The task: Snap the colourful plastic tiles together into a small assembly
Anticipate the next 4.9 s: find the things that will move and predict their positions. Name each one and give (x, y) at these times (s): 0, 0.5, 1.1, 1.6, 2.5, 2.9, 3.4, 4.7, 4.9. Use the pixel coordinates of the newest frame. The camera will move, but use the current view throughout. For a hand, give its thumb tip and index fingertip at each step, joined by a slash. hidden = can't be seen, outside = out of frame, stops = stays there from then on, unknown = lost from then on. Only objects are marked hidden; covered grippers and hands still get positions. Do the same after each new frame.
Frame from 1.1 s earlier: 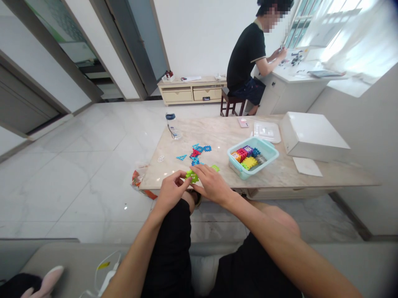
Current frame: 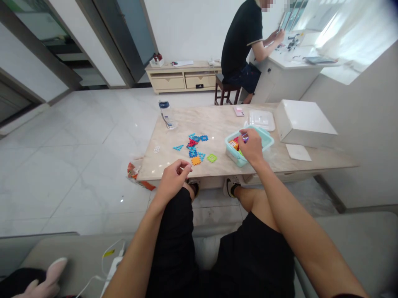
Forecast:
lime green tile assembly: (243, 144) (255, 148) stops
blue square tile: (197, 139) (197, 139) (200, 143) (203, 145) (205, 150) (203, 151) (200, 154) stops
grey square tile: hidden hidden hidden hidden (193, 158) (189, 158) (186, 159) stops
left hand: (191, 166)/(190, 168) (190, 174)/(191, 177) (179, 175)/(181, 177) (184, 178)/(186, 180) (197, 159)/(195, 164) (191, 156)/(191, 162) (187, 156)/(187, 163) (189, 158)/(187, 165) (189, 159)/(188, 164)
right hand: (241, 137)/(239, 133) (203, 140)/(201, 139) (197, 144)/(197, 139) (204, 150)/(205, 147) (201, 150)/(201, 157) (200, 153)/(202, 153) (200, 153)/(202, 155) (197, 158)/(200, 161) (198, 158)/(200, 160)

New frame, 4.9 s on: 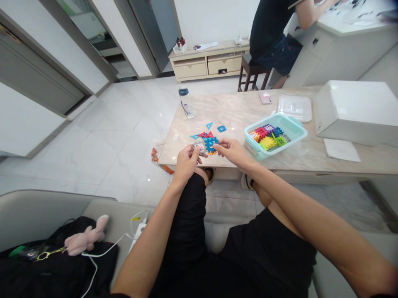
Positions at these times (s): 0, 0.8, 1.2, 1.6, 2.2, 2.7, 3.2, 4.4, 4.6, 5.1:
blue square tile: (211, 145) (212, 151) (212, 151) (211, 151) (214, 154) (209, 154) (213, 148) (211, 154) (211, 154) (211, 151)

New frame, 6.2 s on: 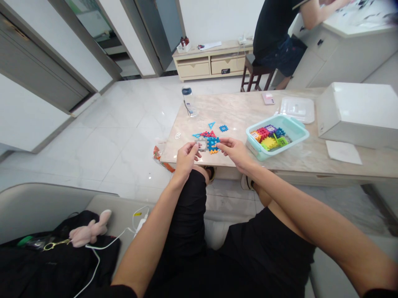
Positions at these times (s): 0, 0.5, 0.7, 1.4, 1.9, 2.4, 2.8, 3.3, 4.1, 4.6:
right hand: (215, 145)/(218, 142) (215, 145)/(217, 142) (215, 146)/(218, 143) (215, 147)/(218, 144) (214, 144)/(216, 142) (214, 143)/(216, 140) (213, 146)/(216, 146) (212, 145)/(212, 143) (217, 143)/(214, 141) (221, 137)/(220, 135)

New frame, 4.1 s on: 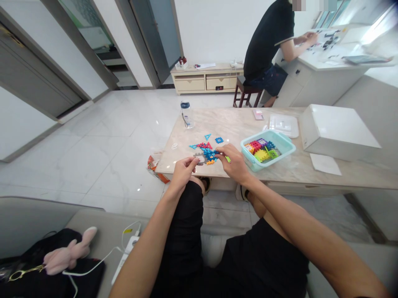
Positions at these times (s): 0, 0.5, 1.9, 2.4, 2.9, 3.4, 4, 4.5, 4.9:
blue square tile: (210, 155) (215, 152) (208, 160) (208, 163) (204, 162) (204, 163) (208, 163) (208, 163) (206, 161)
left hand: (201, 158)/(201, 163) (204, 157)/(202, 161) (208, 162)/(207, 162) (206, 163)/(205, 164) (205, 163)/(204, 164) (206, 164)/(205, 164) (208, 162)/(211, 166) (208, 165)/(208, 169) (207, 164)/(206, 167)
right hand: (216, 154)/(213, 153) (219, 148)/(218, 146) (207, 163)/(206, 156) (206, 170)/(202, 157) (205, 168)/(205, 159) (206, 170)/(206, 161) (207, 168)/(209, 160) (206, 169)/(208, 159) (205, 169)/(205, 156)

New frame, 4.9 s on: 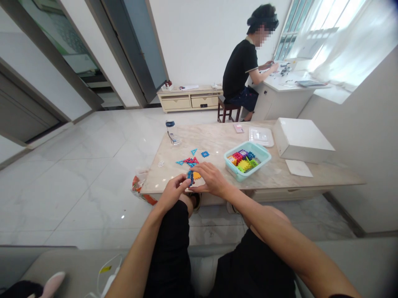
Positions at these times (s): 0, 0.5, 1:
blue square tile: (190, 177) (188, 176) (248, 144)
left hand: (191, 180)/(191, 183) (191, 178)/(190, 180) (178, 168)/(189, 175)
right hand: (191, 185)/(189, 172) (189, 185)/(187, 172) (243, 147)/(251, 141)

